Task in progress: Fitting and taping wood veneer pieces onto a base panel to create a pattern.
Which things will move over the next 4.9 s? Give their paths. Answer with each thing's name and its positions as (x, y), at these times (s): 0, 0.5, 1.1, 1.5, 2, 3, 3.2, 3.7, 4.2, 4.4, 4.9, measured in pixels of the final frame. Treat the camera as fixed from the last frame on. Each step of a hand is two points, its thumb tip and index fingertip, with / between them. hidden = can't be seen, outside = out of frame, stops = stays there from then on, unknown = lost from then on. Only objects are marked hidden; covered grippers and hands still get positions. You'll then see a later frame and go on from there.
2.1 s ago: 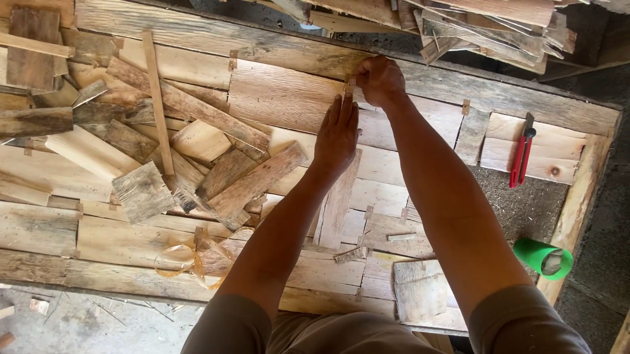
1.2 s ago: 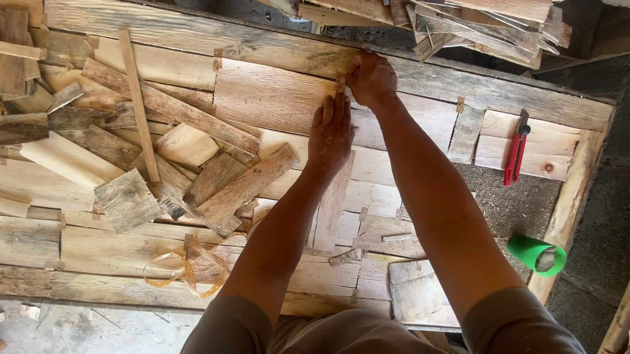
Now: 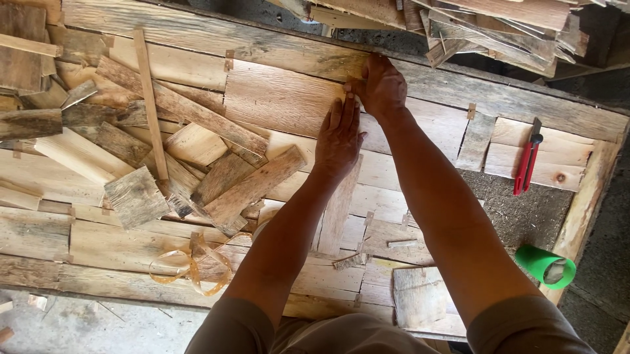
square grey veneer piece: (421, 297) (421, 297) (421, 297) (421, 297) (421, 297) (421, 297) (421, 297) (421, 297) (436, 313) (425, 318) (426, 297)
left hand: (367, 135)/(355, 100) (365, 136)/(356, 103) (360, 131)/(355, 106) (373, 134)/(362, 102) (356, 129)/(354, 104) (340, 189)/(332, 172) (321, 268)/(317, 262) (287, 330)/(271, 339) (292, 330)/(277, 334) (302, 336)/(286, 339) (285, 286)/(285, 285)
right hand: (344, 88)/(368, 77) (349, 83)/(368, 75) (353, 94)/(372, 71) (352, 76)/(373, 75) (350, 89)/(376, 68) (361, 101)/(378, 69) (368, 94)/(380, 68) (372, 238)/(375, 235) (422, 296)/(420, 293) (442, 303)/(444, 298) (445, 305)/(451, 299)

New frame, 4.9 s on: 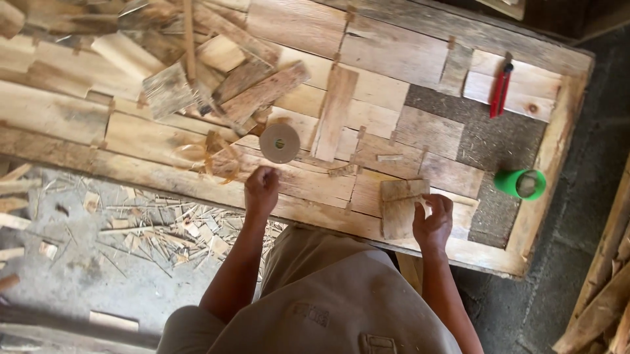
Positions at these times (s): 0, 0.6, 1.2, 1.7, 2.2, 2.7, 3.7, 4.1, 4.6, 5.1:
square grey veneer piece: (404, 207) (404, 202) (407, 202) (409, 202) (408, 202) (406, 201) (415, 201) (416, 201) (414, 203) (415, 207)
dark mottled veneer strip: hidden hidden hidden hidden hidden hidden (181, 54) (183, 55) (139, 56) (120, 52)
long veneer strip with dark knot: (180, 69) (180, 69) (203, 78) (206, 79) (176, 107) (225, 60) (236, 65) stops
narrow grey veneer strip: hidden hidden hidden hidden hidden hidden hidden hidden (178, 68) (196, 54)
left hand: (278, 171)/(278, 174) (206, 118)/(204, 117) (229, 114)/(219, 113) (224, 102)/(224, 109) (201, 127)/(203, 132) (227, 96)/(227, 92) (195, 70)/(169, 77) (195, 74)/(190, 86) (149, 68)/(150, 73) (105, 52)/(103, 60)
right hand: (418, 205)/(423, 198) (403, 207)/(409, 199) (394, 202)/(400, 196) (391, 202)/(395, 196) (390, 199)/(392, 192) (389, 201)/(391, 194) (385, 197)/(387, 190) (383, 197)/(386, 190) (381, 196)/(383, 189) (379, 196)/(381, 189)

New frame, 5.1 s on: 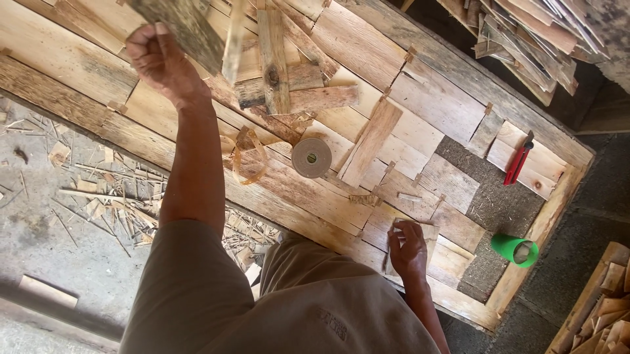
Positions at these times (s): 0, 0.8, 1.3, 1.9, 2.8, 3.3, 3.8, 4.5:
dark mottled veneer strip: (179, 25) (380, 158) (447, 204) (487, 183) (485, 177) (487, 176) (485, 172) (486, 170)
narrow grey veneer strip: (234, 41) (263, 29) stops
left hand: (163, 20)/(159, 28) (362, 160)/(358, 157) (422, 196)/(416, 192) (447, 165)/(453, 158) (442, 174)/(451, 160) (445, 170)/(458, 153) (449, 170)/(459, 152) (445, 162)/(456, 152)
right hand: (392, 232)/(394, 225) (427, 223)/(442, 207) (471, 236)/(486, 225) (504, 208)/(512, 205) (516, 167)/(533, 166) (516, 185)/(525, 185) (499, 200)/(506, 199) (503, 196)/(509, 193)

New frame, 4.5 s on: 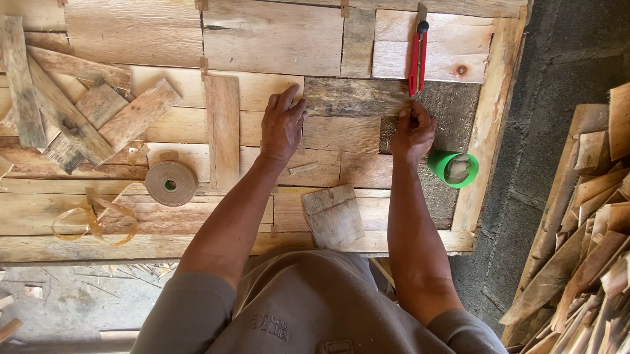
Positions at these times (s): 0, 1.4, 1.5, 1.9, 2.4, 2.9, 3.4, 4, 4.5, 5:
red utility knife: (417, 53) (417, 53) (417, 53) (417, 53) (417, 53) (417, 53) (417, 53) (417, 53) (418, 45) (450, 48)
right hand: (404, 112)/(411, 103) (400, 114)/(408, 101) (399, 114)/(408, 101) (397, 115)/(407, 102) (381, 103)/(393, 86) (366, 107)/(379, 76) (367, 107)/(379, 75) (385, 78)/(384, 73) (413, 63)/(434, 44) (442, 69)/(449, 60)

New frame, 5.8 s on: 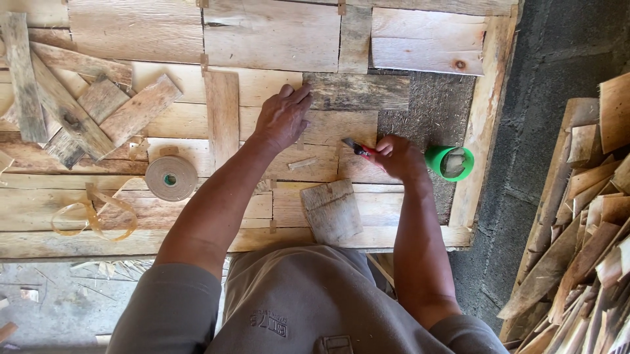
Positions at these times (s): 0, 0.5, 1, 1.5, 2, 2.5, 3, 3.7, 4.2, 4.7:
dark mottled veneer strip: (356, 91) (361, 92) (422, 104) (441, 104) (398, 97) (370, 92) (359, 91) stops
left hand: (305, 124)/(308, 94) (309, 138)/(309, 92) (305, 131)/(317, 96) (300, 124)/(318, 102) (304, 130)/(319, 100) (303, 132)/(308, 89) (309, 137)/(306, 87) stops
right hand: (372, 153)/(378, 150) (414, 100)/(414, 99) (480, 116)/(478, 113) (494, 117)/(493, 111) (448, 103)/(445, 101) (419, 99)/(417, 98) (407, 97)/(407, 97) (405, 97)/(409, 99) (406, 94)/(413, 97) (386, 88)/(398, 53)

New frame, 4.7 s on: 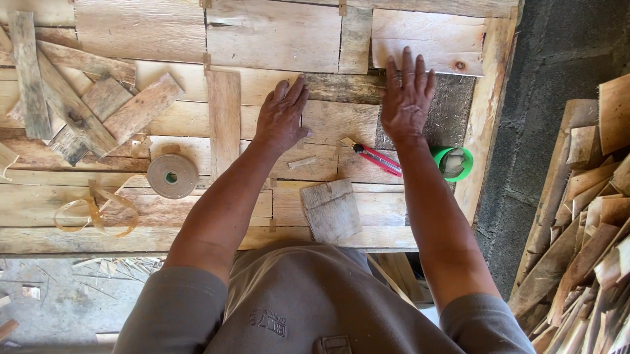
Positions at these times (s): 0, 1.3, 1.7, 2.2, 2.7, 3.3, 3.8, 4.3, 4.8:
left hand: (308, 138)/(305, 88) (314, 133)/(303, 87) (322, 133)/(310, 90) (300, 77)/(303, 78) (302, 80)/(304, 81) (306, 86)/(302, 79) (343, 138)/(338, 103) stops
right hand: (383, 90)/(394, 55) (367, 96)/(382, 62) (367, 97)/(384, 61) (368, 97)/(385, 62) (367, 96)/(384, 62) (365, 95)/(384, 63) (366, 94)/(383, 60) (380, 93)/(386, 64) (411, 89)/(420, 95)

